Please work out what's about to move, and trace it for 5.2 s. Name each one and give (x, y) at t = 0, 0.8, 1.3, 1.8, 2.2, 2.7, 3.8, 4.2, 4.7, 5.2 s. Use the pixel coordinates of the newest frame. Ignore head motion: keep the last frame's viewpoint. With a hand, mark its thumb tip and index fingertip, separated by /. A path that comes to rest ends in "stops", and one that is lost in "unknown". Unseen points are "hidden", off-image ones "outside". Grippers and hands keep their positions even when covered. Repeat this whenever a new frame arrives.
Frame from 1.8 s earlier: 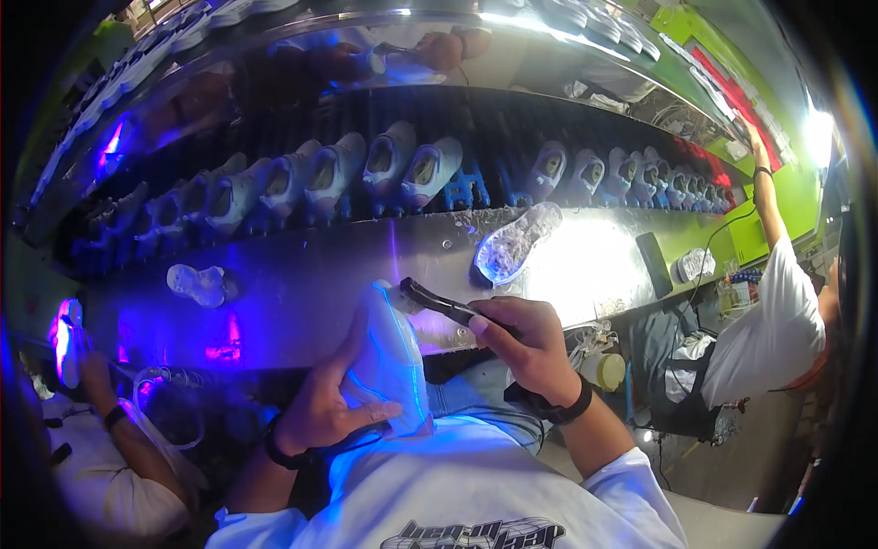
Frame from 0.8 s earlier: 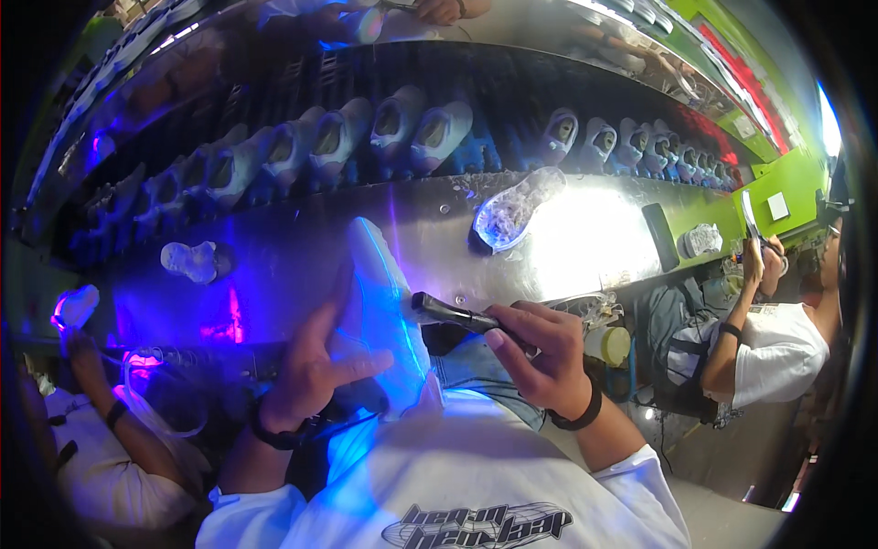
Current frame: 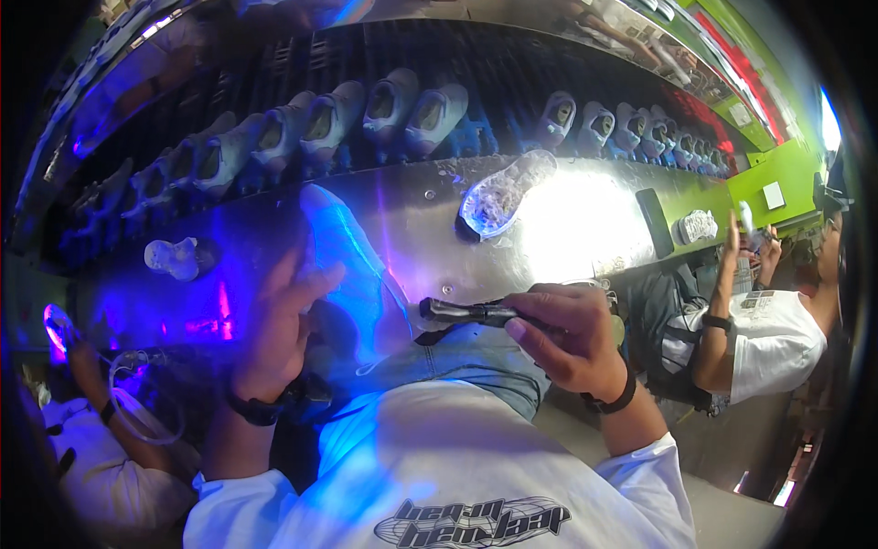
black-handled brush: (469, 313) (478, 251) (483, 267) (487, 237) (574, 239) (585, 272) (610, 305) (561, 296) (532, 306) (524, 318)
white sneaker: (354, 277) (374, 283) (403, 285) (425, 298) (510, 175) (524, 110) (481, 116) stops
white sneaker: (435, 118) (435, 118) (435, 118) (435, 118) (435, 118) hidden (283, 216) (306, 253) (413, 292) (321, 279)
left hand: (332, 261)/(332, 234) (321, 278)/(384, 303) (366, 303)/(397, 327) (368, 281)/(425, 292) (465, 165)/(475, 149) (521, 114)/(518, 92) (280, 229)/(281, 177) (323, 281)/(308, 220) (405, 341)/(422, 285) (311, 338)/(294, 279)
right hand: (515, 327)/(511, 308) (533, 266)/(526, 234) (517, 280)/(507, 257) (509, 262)/(503, 258) (586, 268)/(575, 267) (593, 298)/(578, 290) (617, 336)/(599, 320) (577, 336)/(556, 322) (551, 348)/(532, 334) (538, 358)/(518, 346)

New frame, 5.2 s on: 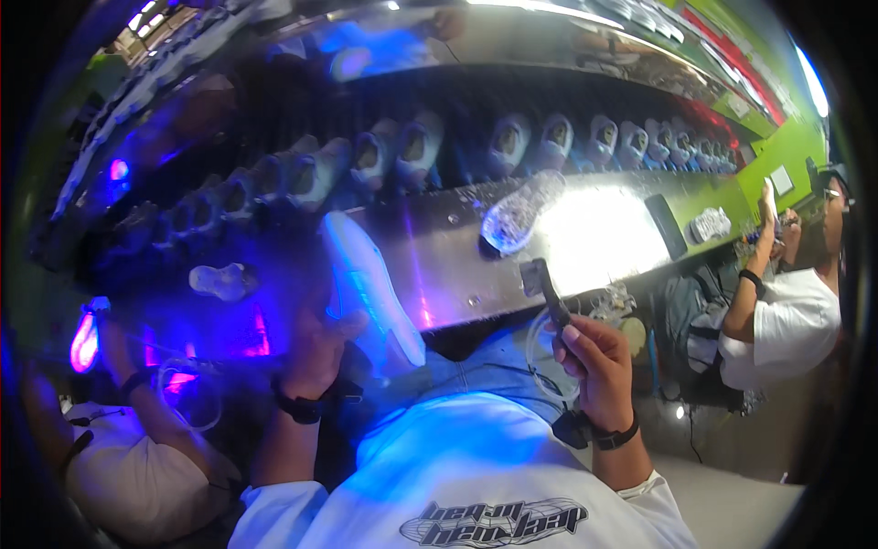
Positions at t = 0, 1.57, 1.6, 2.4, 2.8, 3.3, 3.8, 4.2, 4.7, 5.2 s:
black-handled brush: (551, 299) (407, 298) (406, 299) (412, 338) (426, 344) (447, 302) (414, 278) (404, 289) (414, 291) (421, 289)
white sneaker: (368, 295) (363, 344) (363, 344) (363, 340) (370, 329) (399, 300) (370, 276) (354, 266) (332, 270) (376, 314)
left hand: (371, 329)/(354, 282) (373, 348)/(357, 320) (373, 348)/(357, 320) (374, 346)/(358, 310) (379, 339)/(365, 292) (384, 310)/(377, 265) (366, 291)/(359, 250) (362, 294)/(355, 262) (348, 296)/(311, 242) (372, 337)/(348, 268)
right hand: (566, 332)/(548, 325) (425, 305)/(429, 311) (426, 308)/(429, 314) (434, 349)/(434, 344) (445, 356)/(443, 342) (476, 319)/(473, 301) (433, 290)/(427, 274) (420, 300)/(417, 288) (432, 305)/(433, 299) (447, 304)/(446, 292)

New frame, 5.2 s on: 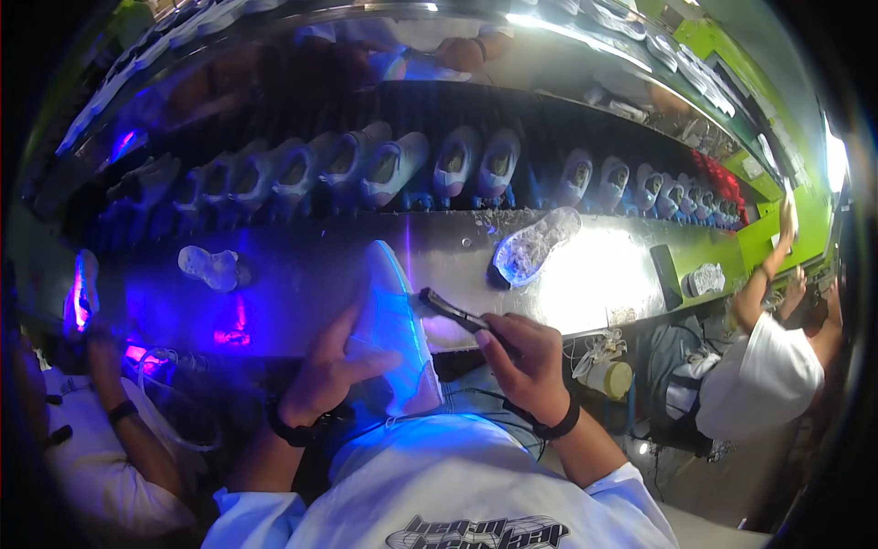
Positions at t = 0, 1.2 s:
black-handled brush: (457, 314) (494, 323)
left hand: (397, 360)/(376, 276) (371, 298)/(376, 290)
right hand: (482, 335)/(482, 321) (540, 343)/(538, 319)

